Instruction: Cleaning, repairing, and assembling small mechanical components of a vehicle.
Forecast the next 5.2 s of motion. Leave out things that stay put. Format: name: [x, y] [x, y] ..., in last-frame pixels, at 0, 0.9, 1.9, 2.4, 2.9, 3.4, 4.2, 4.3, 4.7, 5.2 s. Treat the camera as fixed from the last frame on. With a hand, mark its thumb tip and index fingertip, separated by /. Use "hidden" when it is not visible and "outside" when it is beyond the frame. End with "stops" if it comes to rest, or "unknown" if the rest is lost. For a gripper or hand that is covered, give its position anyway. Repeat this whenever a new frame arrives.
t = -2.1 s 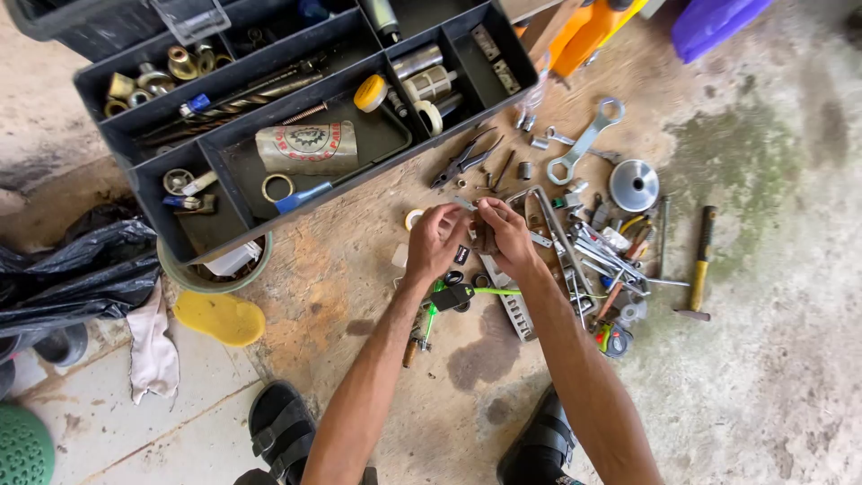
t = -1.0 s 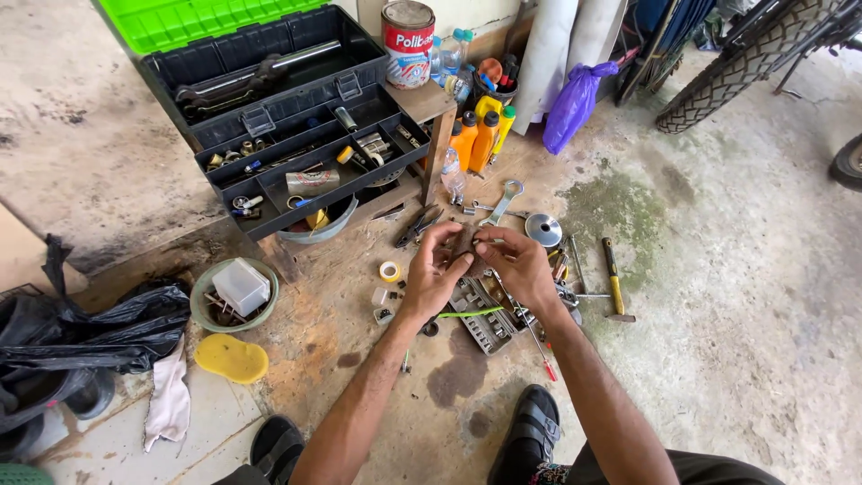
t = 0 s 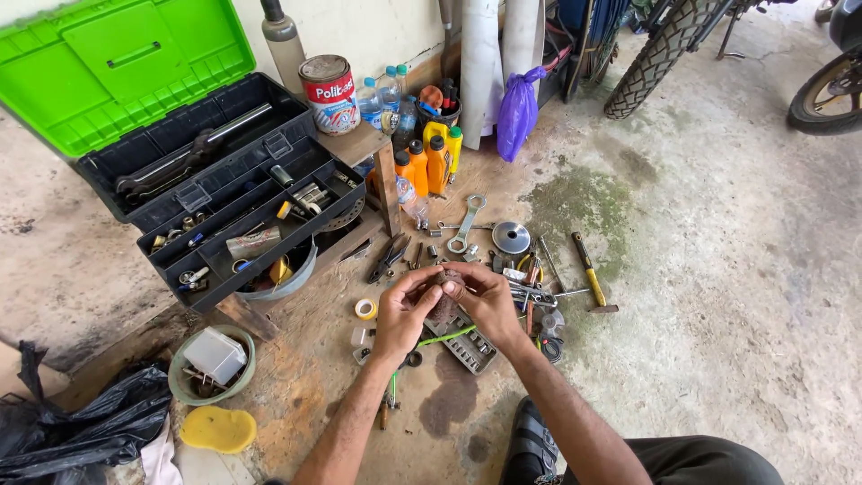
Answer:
worn brown sandpaper piece: [444, 296] [432, 299] [412, 307] [419, 310] [425, 315] [421, 312] [422, 309] [423, 310] [427, 310] [422, 291]
left hand: [439, 291]/[440, 269] [421, 286]/[426, 271] [433, 302]/[420, 294] [435, 303]/[423, 288] [431, 303]/[438, 293] [436, 306]/[434, 293] [421, 297]/[420, 287] [419, 294]/[422, 285] [416, 298]/[421, 280] [423, 297]/[414, 276]
right hand: [447, 288]/[444, 268] [437, 293]/[432, 285] [435, 296]/[427, 288] [427, 302]/[433, 288] [437, 299]/[432, 283] [438, 300]/[437, 287] [431, 306]/[425, 286] [432, 304]/[427, 290] [431, 305]/[430, 286] [434, 304]/[441, 285]

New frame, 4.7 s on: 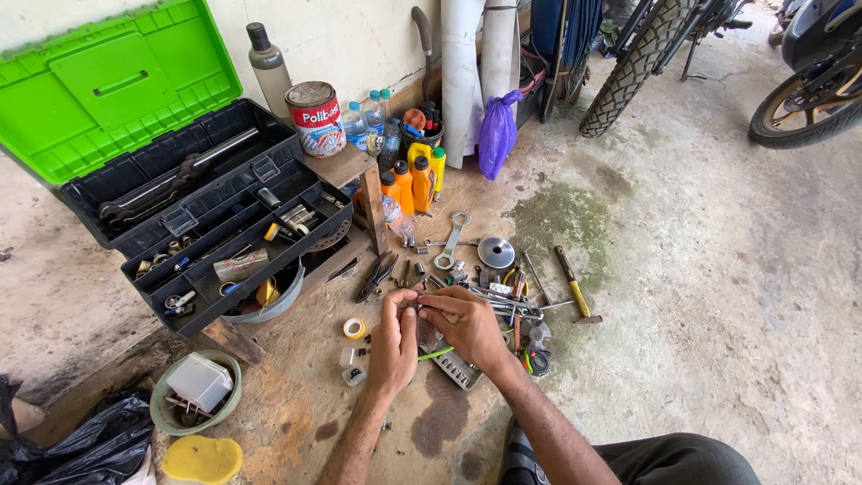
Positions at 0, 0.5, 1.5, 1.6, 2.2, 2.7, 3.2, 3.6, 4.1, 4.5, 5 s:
worn brown sandpaper piece: [419, 321] [413, 303] [406, 305] stops
left hand: [408, 309]/[412, 292] [414, 308]/[405, 289] [418, 315]/[396, 287] [417, 315]/[399, 290] [411, 308]/[398, 292] [410, 308]/[399, 294] [411, 314]/[398, 301] stops

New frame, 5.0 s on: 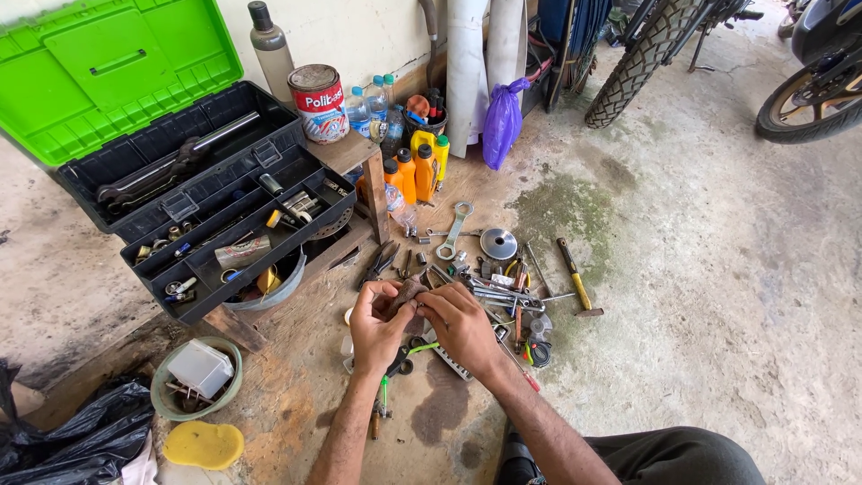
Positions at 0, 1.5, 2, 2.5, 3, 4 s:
worn brown sandpaper piece: [407, 298] [409, 315] [398, 327] [402, 318] [407, 319] [407, 300]
left hand: [413, 303]/[397, 293] [399, 297]/[416, 310] [385, 291]/[392, 323] [384, 296]/[409, 329] [425, 310]/[422, 301] [409, 301]/[402, 282]
right hand: [420, 311]/[420, 296] [411, 328]/[410, 305] [402, 338]/[398, 317] [404, 333]/[396, 318] [423, 316]/[416, 301] [423, 307]/[426, 295]

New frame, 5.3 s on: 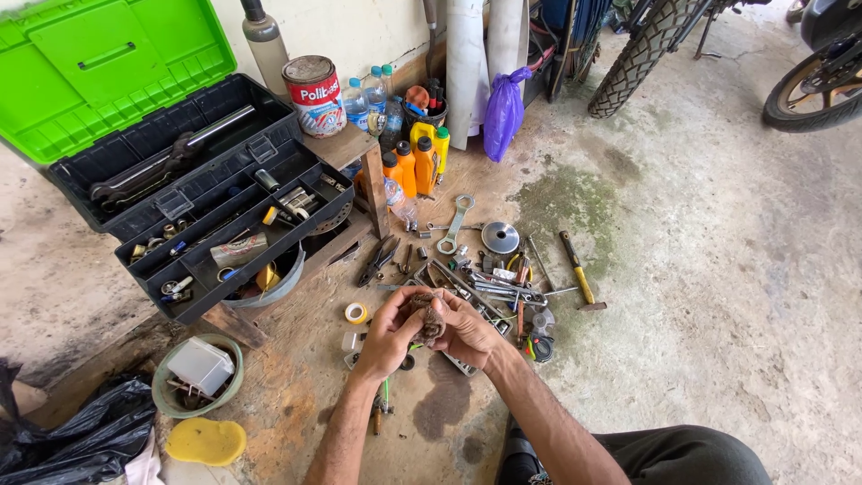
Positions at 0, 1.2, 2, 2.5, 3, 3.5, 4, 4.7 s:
worn brown sandpaper piece: [424, 318] [416, 290] [411, 291] [403, 291] [364, 315] [324, 344] [315, 360] [332, 375]
left hand: [424, 311]/[431, 294] [414, 301]/[412, 279] [409, 300]/[402, 278] [401, 301]/[392, 279] [374, 327]/[354, 292] [331, 340]/[332, 319] [325, 358]/[319, 347] [338, 375]/[333, 366]
right hand: [437, 299]/[425, 297] [426, 296]/[422, 270] [426, 290]/[421, 279] [415, 302]/[411, 280] [382, 316]/[372, 300] [363, 315]/[364, 322] [364, 352]/[368, 343] [362, 352]/[362, 346]

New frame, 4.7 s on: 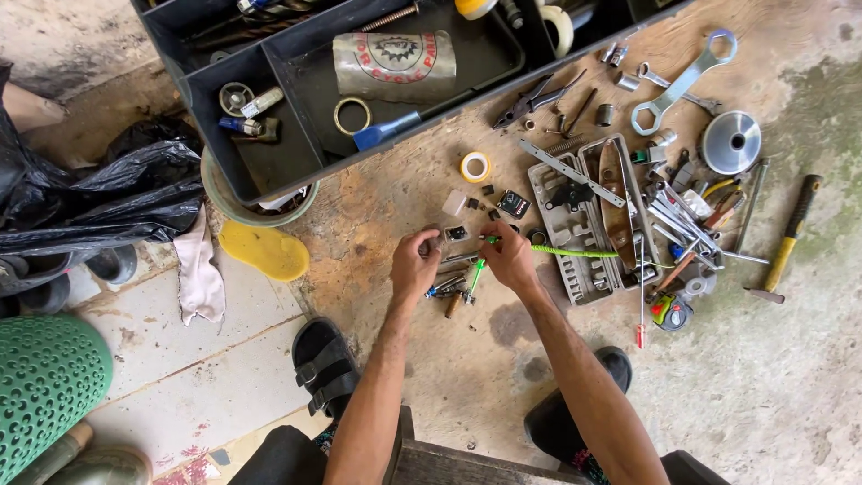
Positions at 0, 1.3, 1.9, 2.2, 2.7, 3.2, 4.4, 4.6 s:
worn brown sandpaper piece: [431, 245] [457, 234] [498, 259] [528, 236] [581, 24] outside hidden hidden
left hand: [439, 249]/[435, 234] [458, 247]/[453, 220] [502, 283]/[487, 231] [514, 274]/[504, 212] [442, 145]/[448, 99] outside outside outside
right hand: [481, 242]/[483, 233] [470, 242]/[482, 216] [515, 244]/[517, 234] [535, 223]/[536, 197] [542, 68]/outside outside outside [333, 14]/outside

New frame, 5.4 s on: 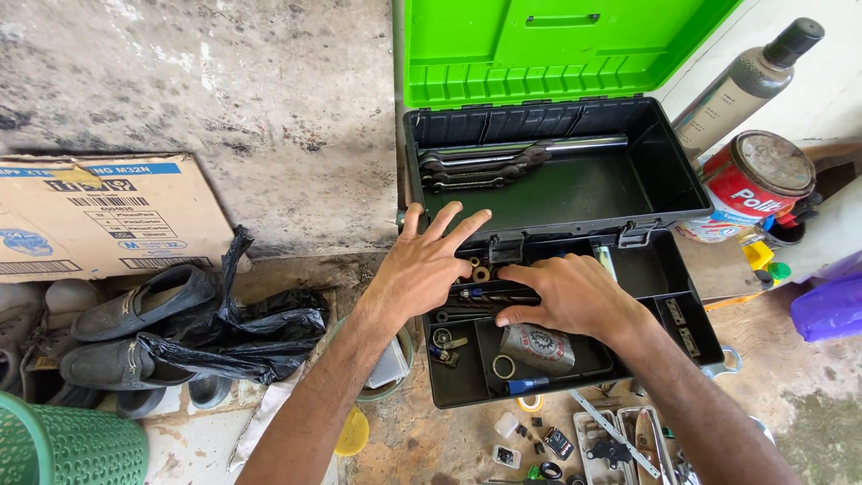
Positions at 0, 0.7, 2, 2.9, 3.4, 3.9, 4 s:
left hand: [444, 278]/[462, 282] [452, 269]/[478, 268] [453, 275]/[459, 283] [447, 282]/[471, 280] [424, 271]/[437, 271] [410, 271]/[420, 279] [404, 272]/[421, 279]
right hand: [499, 325]/[500, 275] [497, 327]/[492, 266] [547, 291]/[540, 274] [541, 287]/[537, 252] [492, 302]/[456, 269] [482, 294]/[450, 264] [486, 291]/[473, 272]

